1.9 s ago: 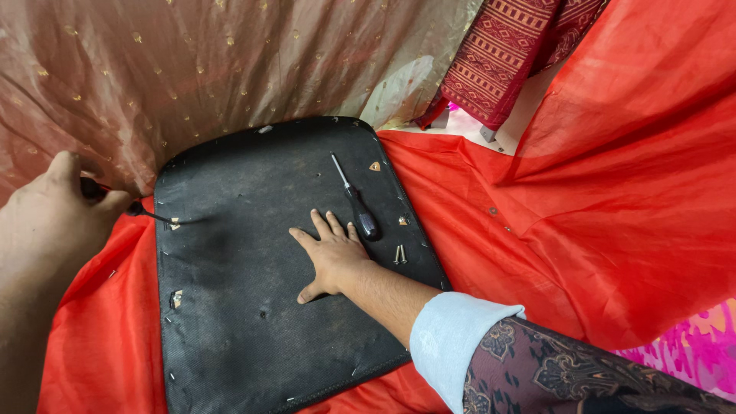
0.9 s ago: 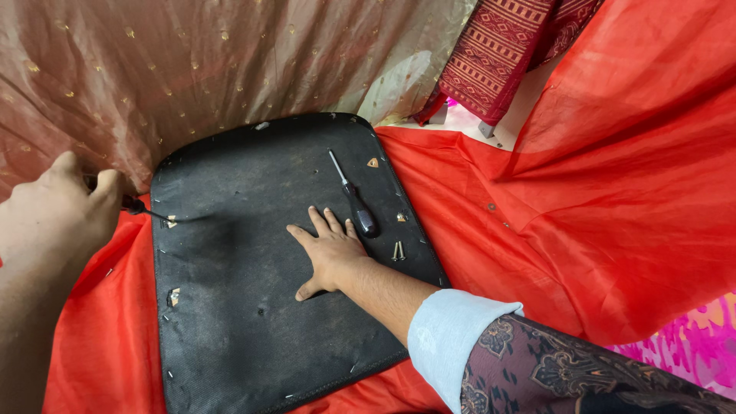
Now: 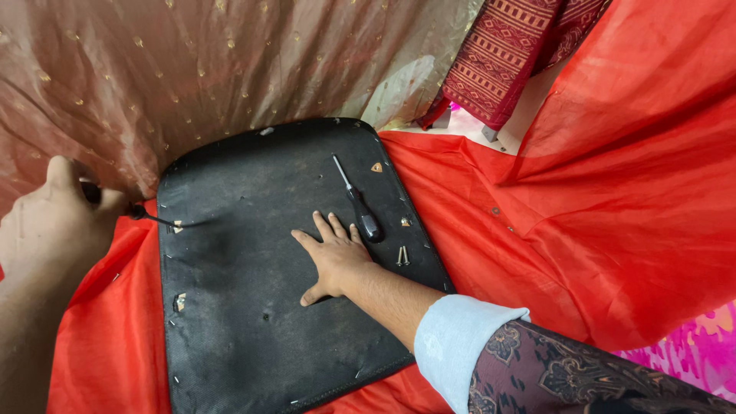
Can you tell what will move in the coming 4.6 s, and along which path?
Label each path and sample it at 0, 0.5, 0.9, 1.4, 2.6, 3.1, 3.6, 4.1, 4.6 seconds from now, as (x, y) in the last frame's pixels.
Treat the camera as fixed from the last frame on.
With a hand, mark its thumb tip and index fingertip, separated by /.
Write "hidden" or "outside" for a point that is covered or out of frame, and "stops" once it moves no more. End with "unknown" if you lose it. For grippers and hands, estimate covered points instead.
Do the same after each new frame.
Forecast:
left hand: (116, 195)/(78, 184) (123, 188)/(86, 182) (133, 191)/(100, 185) (112, 196)/(75, 196) (107, 193)/(88, 203) (113, 203)/(79, 195) (115, 214)/(102, 212) (115, 195)/(86, 192) (122, 206)/(86, 195)

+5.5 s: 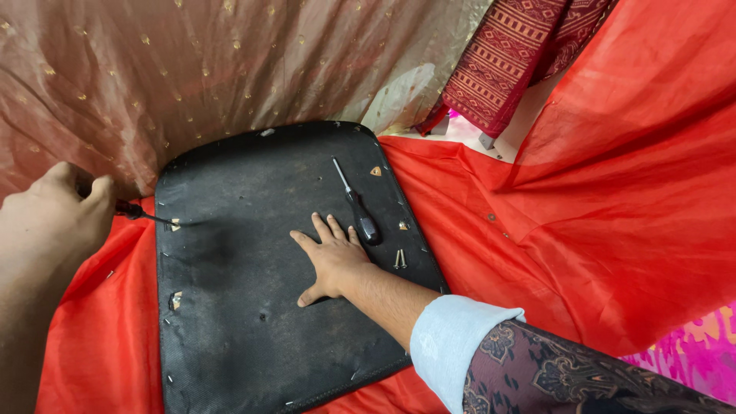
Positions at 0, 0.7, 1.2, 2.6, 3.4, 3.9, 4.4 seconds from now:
left hand: (107, 186)/(84, 191) (119, 191)/(93, 185) (132, 181)/(105, 178) (125, 184)/(88, 178) (134, 182)/(102, 170) (119, 182)/(93, 175) (113, 178)/(81, 168)

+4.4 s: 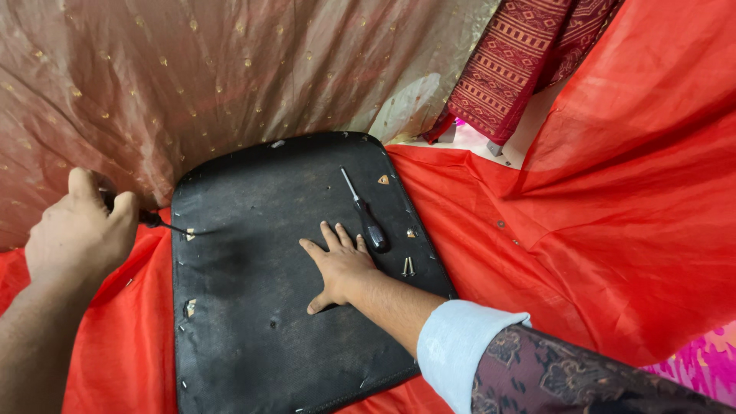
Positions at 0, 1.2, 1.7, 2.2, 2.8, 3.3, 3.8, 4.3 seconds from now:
black-handled screwdriver with silver end cap: (146, 217) (152, 171) (144, 181) (133, 163) (125, 174) (123, 176) (122, 176) (138, 182)
left hand: (129, 199)/(99, 190) (181, 224)/(155, 207) (184, 230)/(173, 229) (182, 220)/(166, 219) (189, 218)/(161, 215) (192, 220)/(161, 219) (190, 216)/(162, 226) (191, 219)/(164, 220)
right hand: (312, 316)/(302, 240) (138, 184)/(135, 157) (126, 200)/(150, 175) (124, 174)/(124, 157) (112, 187)/(113, 170) (118, 188)/(123, 177) (104, 184)/(110, 172) (111, 193)/(129, 173)

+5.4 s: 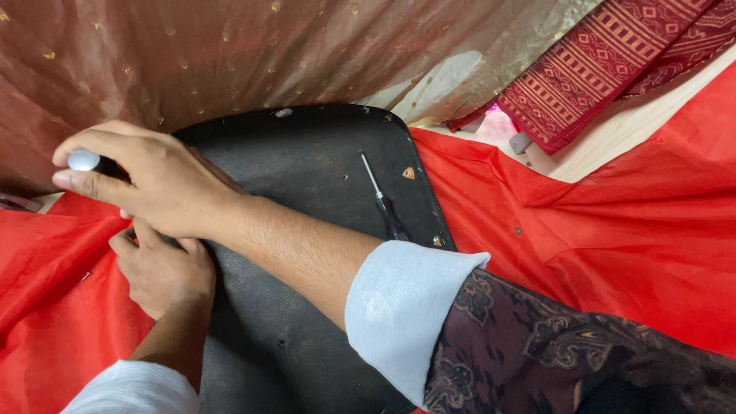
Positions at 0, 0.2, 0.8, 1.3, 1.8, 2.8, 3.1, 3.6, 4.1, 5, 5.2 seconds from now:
black-handled screwdriver with silver end cap: (97, 166) (110, 188) (104, 173) (108, 173) (107, 166) (119, 165) (152, 162) hidden hidden hidden hidden
left hand: (180, 224)/(142, 212) (186, 224)/(144, 218) (190, 224)/(140, 212) (181, 223)/(147, 217) (188, 221)/(149, 222) (182, 222)/(153, 219) (197, 240)/(157, 221) (234, 260)/(181, 225) (232, 261)/(178, 229) stops
right hand: (58, 183)/(70, 165) (43, 214)/(105, 181) (56, 193)/(81, 172) (76, 193)/(95, 174) (79, 178)/(95, 157) (92, 184)/(118, 160) (123, 176)/(169, 161) (141, 176)/(170, 157) (123, 185)/(141, 164) (106, 186)/(122, 162) (120, 185)/(140, 154)

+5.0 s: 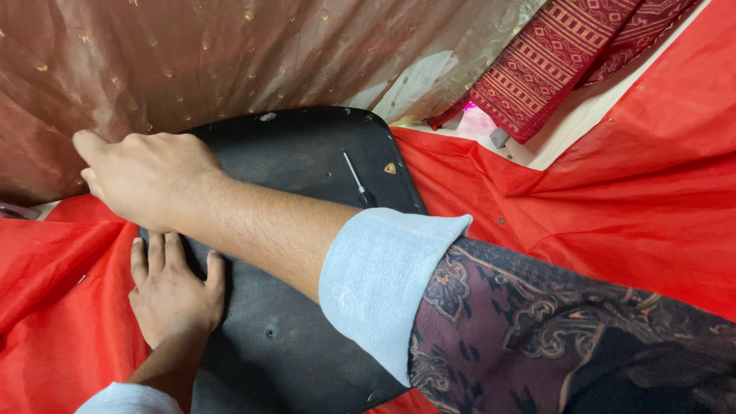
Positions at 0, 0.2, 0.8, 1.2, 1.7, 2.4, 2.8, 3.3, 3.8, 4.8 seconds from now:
right hand: (93, 176)/(108, 155) (106, 175)/(125, 148) (113, 170)/(136, 154) (123, 168)/(137, 148) (112, 167)/(125, 147) (118, 170)/(130, 142) (116, 166)/(131, 146) (101, 175)/(109, 142) (106, 166)/(109, 132) (110, 163)/(118, 125)

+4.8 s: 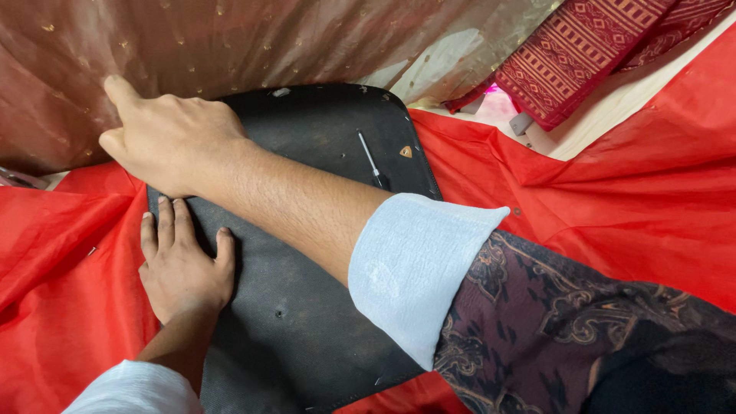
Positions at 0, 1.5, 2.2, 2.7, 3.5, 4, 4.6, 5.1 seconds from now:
right hand: (120, 133)/(128, 93) (113, 131)/(108, 85) (74, 152)/(101, 135) (121, 129)/(136, 106) (105, 126)/(134, 120) (108, 131)/(143, 123) (139, 121)/(159, 94) (117, 130)/(131, 98)

